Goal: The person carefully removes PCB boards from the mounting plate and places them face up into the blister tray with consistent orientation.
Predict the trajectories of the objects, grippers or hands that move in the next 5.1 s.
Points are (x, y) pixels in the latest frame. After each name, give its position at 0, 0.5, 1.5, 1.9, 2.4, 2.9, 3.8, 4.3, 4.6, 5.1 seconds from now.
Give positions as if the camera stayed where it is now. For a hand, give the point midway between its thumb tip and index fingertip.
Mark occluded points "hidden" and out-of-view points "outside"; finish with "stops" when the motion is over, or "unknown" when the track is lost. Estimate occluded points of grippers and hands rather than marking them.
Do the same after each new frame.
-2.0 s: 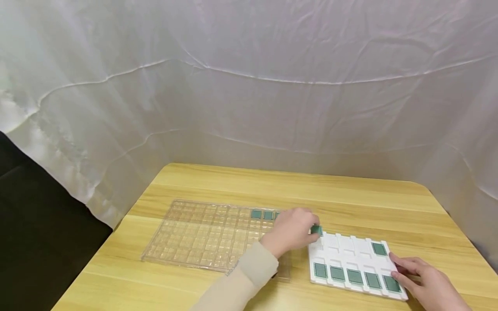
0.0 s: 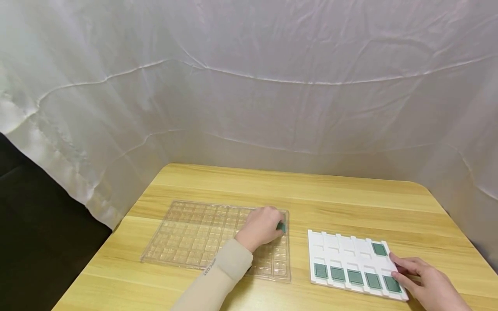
left hand: (281, 232) (282, 231) (292, 226) (321, 227) (348, 234) (370, 240) (382, 248) stops

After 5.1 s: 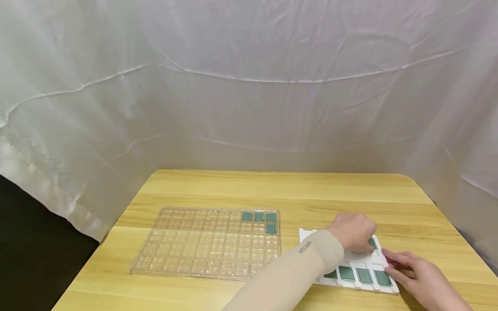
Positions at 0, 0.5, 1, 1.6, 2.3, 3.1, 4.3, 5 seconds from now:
small green PCB board: (372, 244) (372, 243) (371, 241) (359, 235) (310, 222) (257, 222) (258, 224) (259, 226)
left hand: (371, 245) (372, 246) (371, 244) (358, 240) (309, 227) (264, 225) (260, 229) (260, 229)

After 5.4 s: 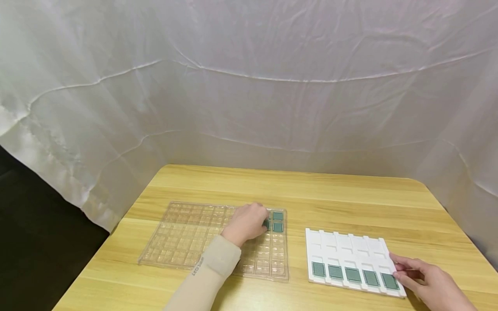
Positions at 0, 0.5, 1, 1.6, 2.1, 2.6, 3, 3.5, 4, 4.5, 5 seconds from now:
small green PCB board: (318, 270) (318, 270) (318, 270) (318, 270) (318, 270) (318, 270) (318, 270) (320, 270) (320, 270) (314, 262) (293, 246)
left hand: (266, 228) (266, 228) (273, 231) (297, 244) (310, 259) (313, 265) (316, 267) (317, 273) (316, 272) (312, 266) (292, 251)

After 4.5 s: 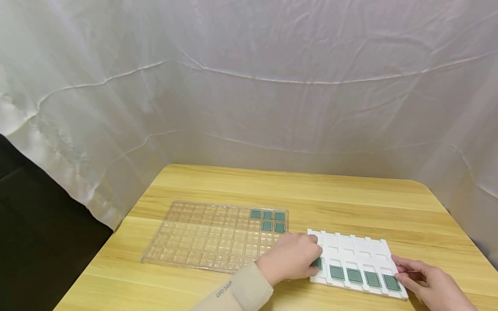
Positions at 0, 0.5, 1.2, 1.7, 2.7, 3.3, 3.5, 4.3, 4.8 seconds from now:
small green PCB board: (316, 263) (294, 246) (262, 226) (255, 223) stops
left hand: (313, 267) (294, 251) (268, 233) (259, 228) (258, 226) (264, 227) (270, 227) (310, 254) (334, 270)

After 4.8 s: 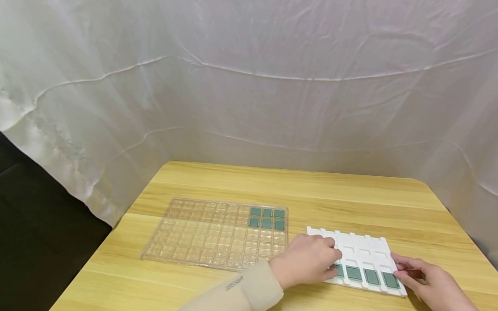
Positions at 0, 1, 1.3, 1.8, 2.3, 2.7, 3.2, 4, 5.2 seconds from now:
small green PCB board: (337, 270) (339, 273) (339, 273) (339, 272) (338, 270) (335, 263) (300, 241) (280, 234) (280, 236)
left hand: (333, 267) (336, 276) (334, 276) (335, 274) (333, 273) (334, 266) (302, 244) (284, 237) (280, 241)

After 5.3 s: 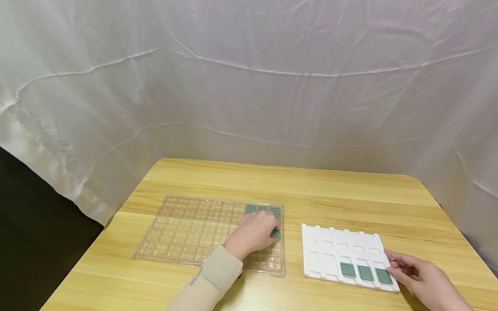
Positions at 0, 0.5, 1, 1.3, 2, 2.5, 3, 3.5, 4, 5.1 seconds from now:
left hand: (275, 238) (277, 239) (277, 238) (277, 239) (290, 240) (310, 250) (328, 262) (336, 273) (339, 276) (345, 273)

